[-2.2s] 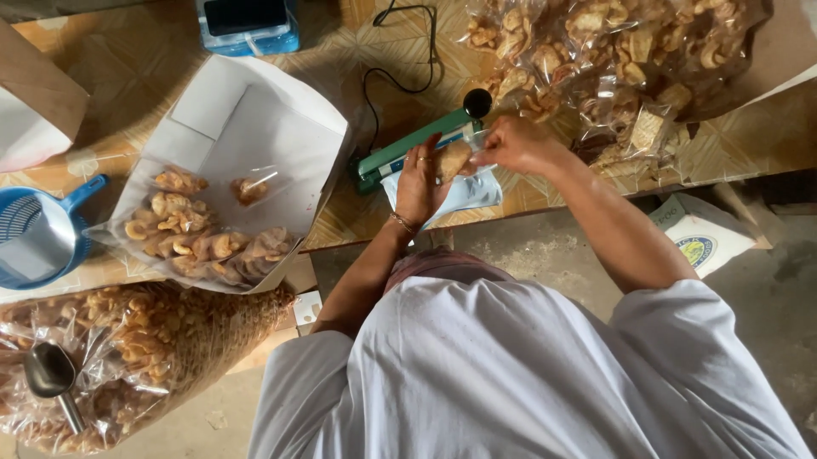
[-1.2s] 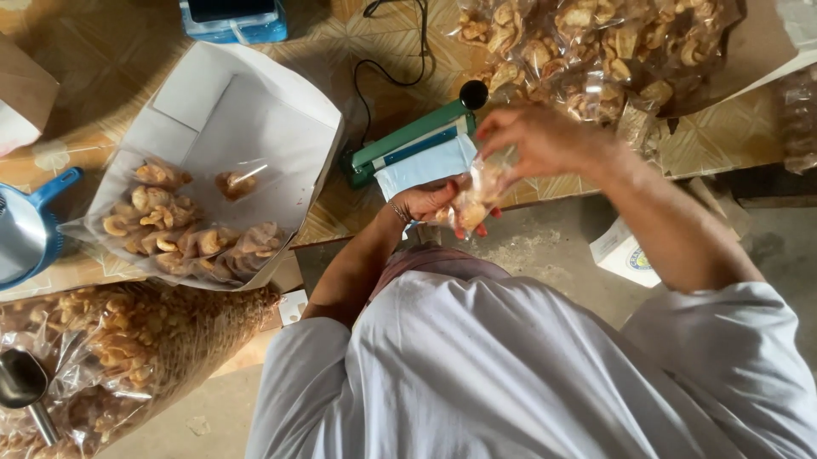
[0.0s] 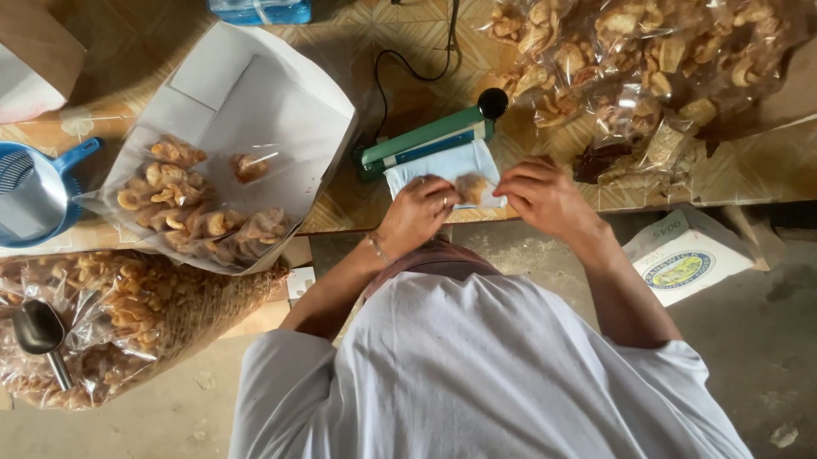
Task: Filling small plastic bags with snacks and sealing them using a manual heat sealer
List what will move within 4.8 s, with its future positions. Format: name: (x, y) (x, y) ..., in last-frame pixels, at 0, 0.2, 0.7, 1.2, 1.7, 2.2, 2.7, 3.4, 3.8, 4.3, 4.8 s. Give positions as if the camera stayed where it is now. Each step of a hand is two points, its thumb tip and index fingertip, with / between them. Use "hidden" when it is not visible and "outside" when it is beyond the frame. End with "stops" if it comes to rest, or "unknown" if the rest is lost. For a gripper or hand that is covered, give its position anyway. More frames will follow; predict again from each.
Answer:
small clear snack bag: (472, 189) (467, 210) (452, 172) (448, 163) (448, 163) (448, 163) (448, 163) outside hidden hidden hidden
small clear snack bag: (251, 166) (251, 166) (251, 166) (251, 166) (251, 166) (243, 152) (232, 133) (424, 155) (451, 172) (436, 178) (437, 180)
left hand: (458, 201)/(458, 201) (438, 191)/(437, 172) (414, 125)/(405, 110) (425, 127)/(422, 116) (428, 123)/(422, 100) (268, 186)/(253, 130) (228, 125)/(228, 115) (437, 174)/(435, 109) (455, 216)/(466, 146) (450, 219)/(458, 131) (435, 196)/(431, 194)
right hand: (502, 190)/(498, 194) (491, 171)/(488, 172) (464, 143)/(455, 144) (498, 54)/(480, 48) (465, 96)/(454, 87) (466, 96)/(457, 89) (494, 75)/(487, 65) (547, 89)/(596, 40) (466, 160)/(475, 145) (453, 175)/(460, 179) (466, 179)/(464, 183)

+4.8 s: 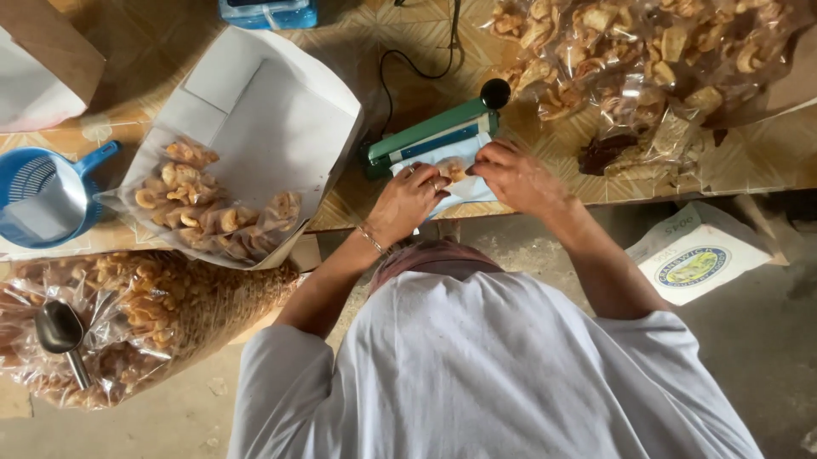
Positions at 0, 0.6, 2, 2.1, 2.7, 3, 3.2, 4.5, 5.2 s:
small clear snack bag: (451, 171) (465, 177) (459, 177) (458, 178) (455, 174) (459, 177) (468, 196) (450, 149) (444, 144)
left hand: (449, 187)/(445, 186) (431, 162)/(438, 158) (467, 209)/(467, 186) (469, 208)/(468, 192) (442, 188)/(438, 176) (445, 191)/(445, 196) (440, 180)/(441, 162) (430, 118)/(426, 97) (464, 144)/(452, 122)
right hand: (479, 170)/(477, 174) (470, 153)/(469, 151) (492, 177)/(489, 167) (501, 177)/(495, 163) (479, 168)/(482, 173) (485, 174)/(484, 182) (482, 161)/(481, 163) (457, 76)/(448, 69) (471, 92)/(457, 85)

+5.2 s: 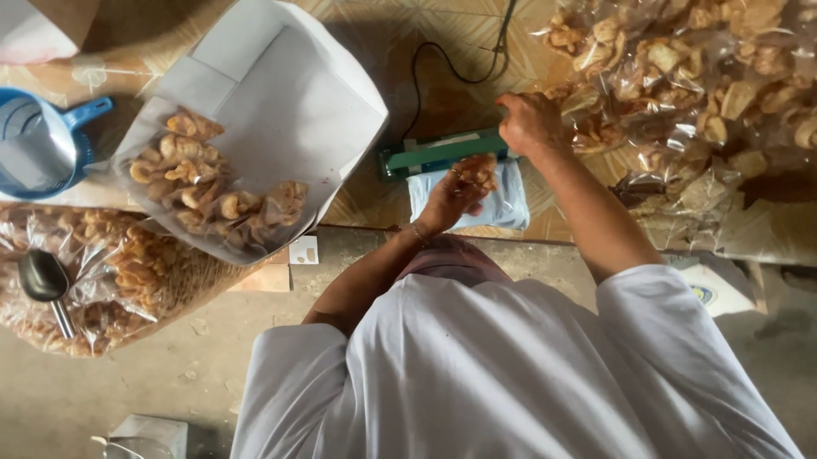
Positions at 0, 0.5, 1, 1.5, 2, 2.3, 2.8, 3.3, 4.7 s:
small clear snack bag: (474, 176) (467, 186) (459, 203) (606, 178) hidden hidden hidden hidden hidden
small clear snack bag: (285, 201) (285, 201) (283, 195) (276, 165) (420, 176) (529, 234) (489, 195) (501, 244) (481, 216)
left hand: (495, 185)/(488, 156) (427, 193)/(420, 164) (277, 204)/(284, 198) (280, 199)/(280, 194) (425, 204)/(413, 211) (512, 264)/(503, 263) (492, 230)/(480, 168) (484, 290)/(514, 246) (457, 186)/(460, 178)
right hand: (513, 117)/(500, 103) (529, 109)/(515, 97) (456, 219)/(478, 167) (592, 179)/(602, 167) (403, 241)/(449, 166) (500, 238)/(551, 174) (473, 226)/(513, 174) (530, 244)/(531, 237) (499, 187)/(495, 190)

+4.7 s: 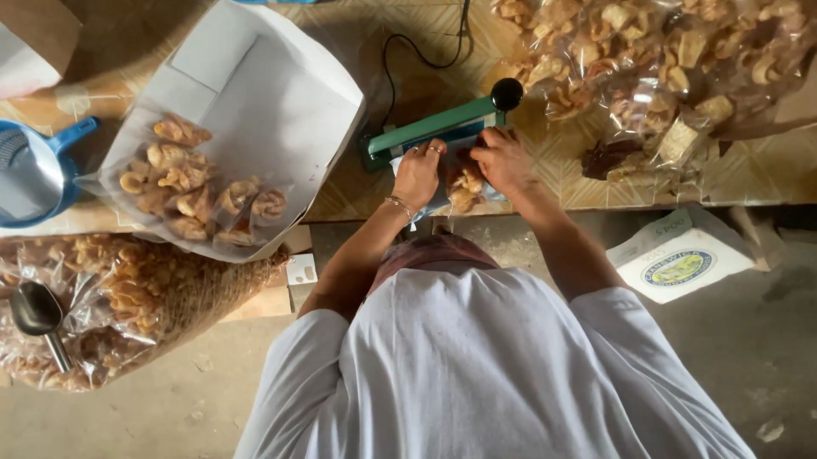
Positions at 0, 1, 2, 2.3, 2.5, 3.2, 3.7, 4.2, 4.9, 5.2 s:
green heat sealer: (431, 128) (442, 118) (415, 124) (424, 124) stops
small clear snack bag: (465, 186) (462, 148) (462, 148) (462, 148) (458, 152) hidden hidden hidden hidden hidden
small clear snack bag: (181, 131) (181, 131) (240, 115) (263, 108) (302, 116) (466, 157) (466, 164) (473, 165) (468, 199) (450, 169)
left hand: (437, 161)/(440, 153) (443, 119)/(437, 96) (186, 106)/(191, 110) (246, 80)/(239, 86) (305, 93)/(297, 97) (478, 157)/(470, 158) (444, 174)/(436, 170) (457, 170)/(451, 172) (441, 164)/(445, 149) (451, 175)/(428, 141)
right hand: (478, 156)/(475, 160) (472, 75)/(457, 68) (478, 72)/(459, 66) (505, 96)/(519, 73) (461, 138)/(479, 130) (551, 141)/(562, 107) (484, 168)/(490, 165) (494, 173)/(504, 179) (478, 155)/(475, 159) (485, 150)/(476, 138)

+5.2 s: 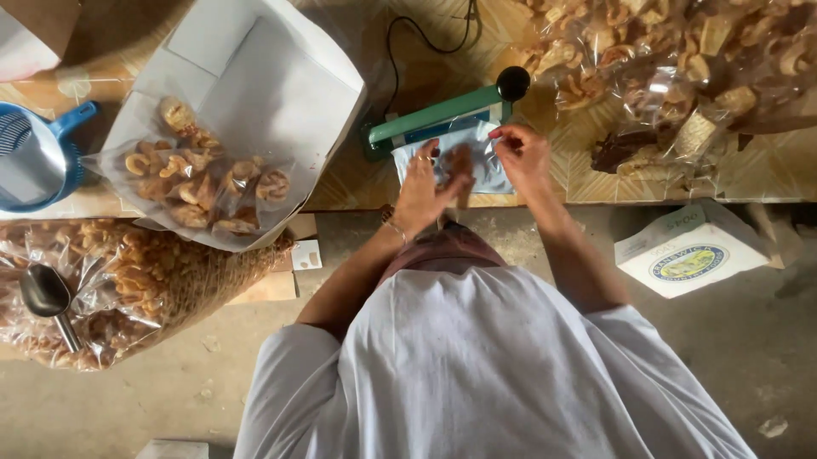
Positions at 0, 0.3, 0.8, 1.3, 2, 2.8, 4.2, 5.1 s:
small clear snack bag: (460, 170) (468, 169) (479, 176) (459, 174) (467, 207) (469, 157) (472, 145) (463, 151)
small clear snack bag: (180, 119) (180, 119) (180, 119) (180, 119) (180, 119) (180, 119) hidden (372, 125)
left hand: (460, 178)/(437, 142) (491, 210)/(474, 155) (476, 230)/(482, 164) (460, 207)/(464, 159) (440, 173)/(438, 159) (448, 102)/(445, 80) (188, 107)/(166, 86) (369, 123)/(364, 116)
right hand: (497, 151)/(487, 139) (491, 163)/(493, 130) (527, 180)/(504, 142) (482, 169)/(487, 174) (490, 163)/(486, 172) (485, 123)/(469, 122) (493, 71)/(476, 62) (463, 160)/(461, 140)

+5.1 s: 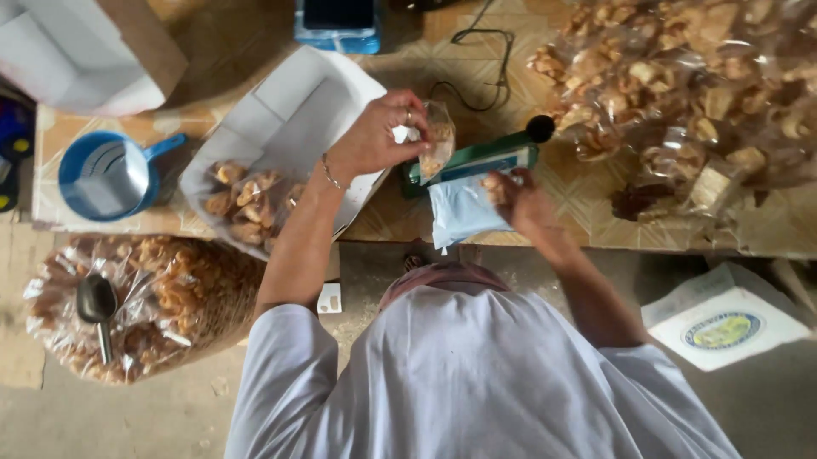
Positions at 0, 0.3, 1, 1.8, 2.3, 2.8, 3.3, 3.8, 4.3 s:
small clear snack bag: (435, 143) (487, 168) (499, 202) (491, 191) (507, 173) (512, 179) (502, 189) (526, 216) (521, 212)
left hand: (429, 145)/(426, 140) (495, 170)/(493, 170) (493, 208)/(492, 204) (493, 236)/(505, 189) (519, 216)/(509, 172) (508, 201)/(495, 166) (500, 213)/(497, 165) (509, 250)/(525, 188) (511, 251)/(526, 211)
right hand: (500, 192)/(499, 175) (584, 144)/(578, 111) (526, 201)/(526, 207) (514, 173)/(515, 168) (526, 181)/(530, 161) (520, 171)/(523, 162) (514, 192)/(511, 178) (555, 215)/(534, 199) (537, 205)/(545, 196)

